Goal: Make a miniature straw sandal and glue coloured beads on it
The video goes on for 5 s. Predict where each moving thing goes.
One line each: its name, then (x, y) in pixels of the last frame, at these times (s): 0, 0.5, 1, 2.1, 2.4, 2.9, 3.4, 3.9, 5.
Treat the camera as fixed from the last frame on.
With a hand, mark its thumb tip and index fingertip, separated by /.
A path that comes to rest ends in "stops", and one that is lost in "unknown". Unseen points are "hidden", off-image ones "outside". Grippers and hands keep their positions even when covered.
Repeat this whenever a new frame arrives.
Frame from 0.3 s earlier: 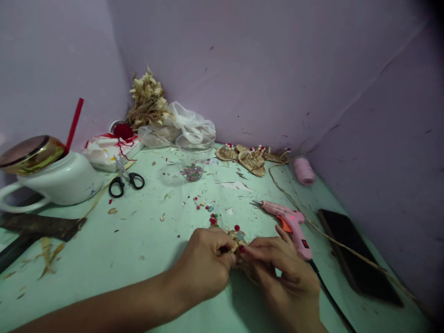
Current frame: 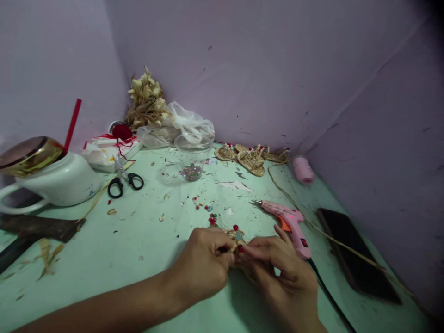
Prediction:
miniature woven straw sandal: (239, 255) (249, 256) stops
red bead: hidden hidden hidden (227, 239) (227, 239) (224, 241) (243, 236) (258, 253) hidden
left hand: (230, 254)/(235, 270) (231, 253)/(232, 260) (226, 231)/(230, 229) (218, 209)/(219, 211) (201, 204)/(204, 207) (217, 240)/(221, 246) (243, 231)/(240, 246) (257, 241)/(245, 264) (229, 217)/(222, 222)
right hand: (246, 254)/(242, 255) (247, 256)/(253, 241) (256, 231)/(249, 221) (252, 236)/(248, 226) (261, 237)/(256, 224) (259, 236)/(255, 242) (268, 240)/(261, 236) (260, 259)/(253, 256) (298, 239)/(300, 243)

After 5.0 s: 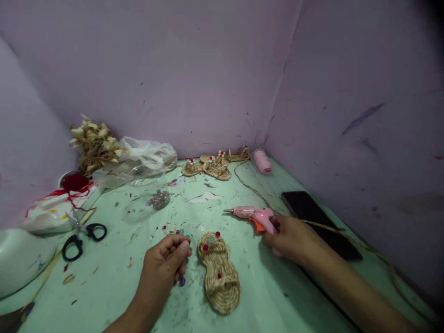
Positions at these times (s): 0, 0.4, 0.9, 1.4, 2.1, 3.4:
pink hot glue gun: (259, 217) (278, 219) (275, 251) (272, 249) (273, 249) (279, 227)
left hand: (192, 240)/(190, 246) (191, 241)/(190, 248) (192, 241)/(191, 247) (193, 242)/(192, 246) (192, 241)/(191, 247) (139, 212)/(133, 201)
right hand: (268, 233)/(270, 237) (280, 235)/(265, 237) (281, 266)/(270, 280) (280, 268)/(269, 279) (280, 266)/(267, 277) (281, 235)/(268, 248)

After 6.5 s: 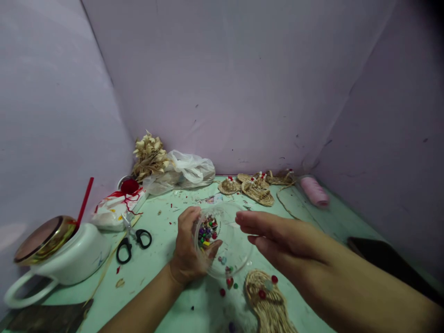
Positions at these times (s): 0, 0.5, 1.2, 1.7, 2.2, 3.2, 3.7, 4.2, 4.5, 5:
clear plastic cup of coloured beads: (218, 239) (203, 209) (205, 229) (215, 235) (223, 232) (222, 230) (216, 222) (200, 215) stops
left hand: (218, 240)/(201, 211) (191, 219)/(187, 202) (194, 213)/(203, 209) (199, 214)/(206, 214) (201, 215)/(207, 214) (199, 214)/(203, 215) (196, 212)/(201, 213) (190, 214)/(193, 222) (177, 210)/(180, 205) (252, 310)/(273, 324)
right hand: (247, 243)/(233, 220) (204, 220)/(196, 210) (223, 241)/(202, 227) unknown

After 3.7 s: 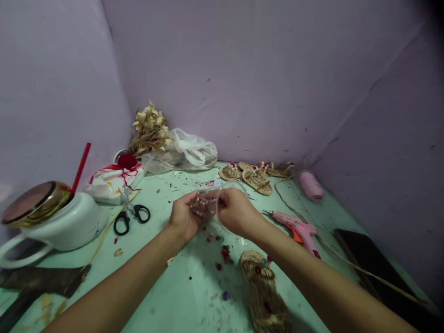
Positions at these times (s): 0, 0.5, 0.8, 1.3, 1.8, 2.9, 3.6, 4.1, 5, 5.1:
clear plastic cup of coloured beads: (216, 203) (200, 196) (203, 198) stops
small white bead: hidden hidden hidden (280, 307) hidden hidden (267, 285) (277, 289) (297, 296) (284, 294)
left hand: (197, 193)/(203, 193) (190, 194)/(193, 202) (177, 188)/(180, 184) (261, 281)/(281, 294) (262, 309)/(291, 305) (266, 303)/(264, 326) (268, 297)/(271, 310) outside (223, 263)/(215, 275) (201, 247)/(195, 254)
right hand: (214, 211)/(206, 212) (209, 186)/(194, 182) (209, 167)/(197, 159) (267, 294)/(257, 265) (280, 311)/(261, 265) (273, 304)/(264, 306) (269, 283)/(262, 297) outside (307, 303)/outside (285, 285)/(286, 316)

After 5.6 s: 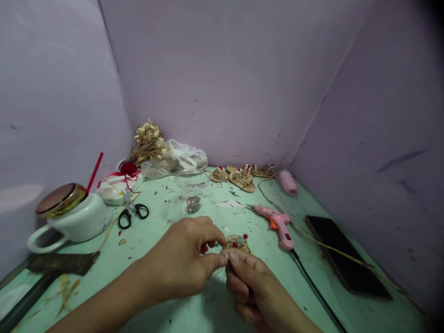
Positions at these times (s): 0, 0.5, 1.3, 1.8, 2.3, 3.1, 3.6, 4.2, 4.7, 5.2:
pink hot glue gun: (278, 220) (278, 220) (278, 220) (278, 220) (278, 220) (278, 218) (307, 230) (302, 265) (299, 263) (299, 261)
small white bead: (227, 254) hidden hidden (223, 261) (226, 262) (213, 242) (215, 245) stops
left hand: (226, 255)/(229, 252) (201, 216)/(201, 223) (220, 274)/(217, 271) (228, 258)/(222, 267) (231, 261)/(225, 265) (215, 243)/(210, 248) (217, 245)/(213, 252) stops
right hand: (228, 251)/(225, 265) (222, 253)/(210, 246) (221, 271)/(211, 270) (227, 261)/(220, 259) (230, 265)/(224, 260) (276, 235)/(286, 242) (304, 248)/(290, 239) (307, 282)/(296, 287) (301, 279)/(295, 291) (302, 279)/(293, 289)

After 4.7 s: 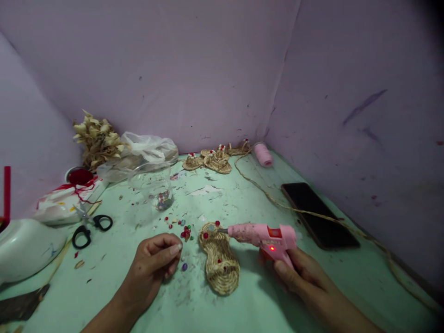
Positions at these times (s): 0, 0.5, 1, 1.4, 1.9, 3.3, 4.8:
pink hot glue gun: (269, 240) (268, 240) (269, 240) (268, 241) (269, 201) (250, 195) (250, 195)
small white bead: (181, 246) (181, 246) (181, 246) (181, 245) (181, 246) (199, 267) (219, 231)
left hand: (183, 244)/(181, 253) (181, 245)/(180, 254) (181, 245)/(181, 252) (181, 244)/(180, 252) (181, 246)/(180, 253) (202, 264)/(206, 281) (213, 244)/(217, 233)
right hand: (272, 258)/(268, 270) (272, 257)/(266, 268) (272, 258)/(266, 265) (271, 257)/(267, 268) (268, 209)/(257, 218) (211, 275)/(195, 273) (227, 230)/(222, 232)

